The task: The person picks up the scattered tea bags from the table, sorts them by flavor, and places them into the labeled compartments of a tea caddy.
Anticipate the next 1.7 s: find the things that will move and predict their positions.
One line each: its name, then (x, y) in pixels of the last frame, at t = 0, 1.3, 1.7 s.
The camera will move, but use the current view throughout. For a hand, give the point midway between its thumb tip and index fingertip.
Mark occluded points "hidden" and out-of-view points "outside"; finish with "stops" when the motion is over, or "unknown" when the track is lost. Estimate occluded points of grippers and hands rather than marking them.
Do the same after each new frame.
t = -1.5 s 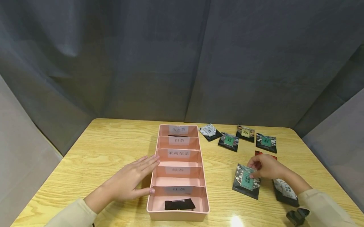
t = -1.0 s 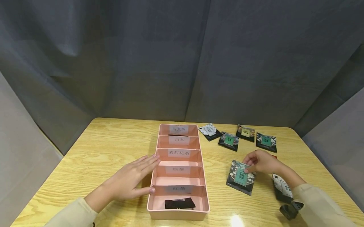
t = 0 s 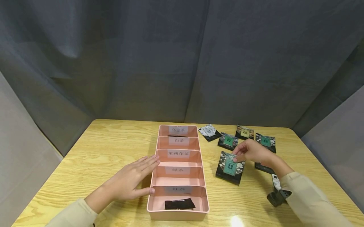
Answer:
teal and black tea bag: (230, 168) (227, 155) hidden
right hand: (236, 158) (232, 146) unknown

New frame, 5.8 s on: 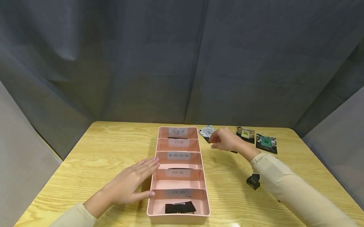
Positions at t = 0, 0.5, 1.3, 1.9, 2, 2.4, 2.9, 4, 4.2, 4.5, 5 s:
green and black tea bag: hidden (228, 144) (232, 154) (234, 162) (234, 162) (234, 162) (234, 162) (231, 162) (230, 163) (229, 163) hidden
right hand: (215, 144) (227, 142) (233, 157) (235, 163) (235, 161) (237, 155) (238, 157) (237, 155) stops

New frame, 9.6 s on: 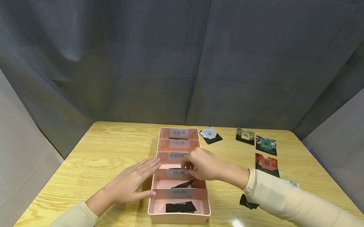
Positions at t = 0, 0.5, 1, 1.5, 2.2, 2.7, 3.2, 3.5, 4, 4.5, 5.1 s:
white and black tea bag: (210, 135) (210, 135) (208, 135) (209, 135) (216, 148) (219, 155) (221, 157) (221, 157) (221, 159) (220, 159) hidden
right hand: (192, 168) (208, 142) (212, 135) (213, 139) (219, 153) (221, 161) (223, 152) (222, 151) (223, 154) (225, 152) unknown

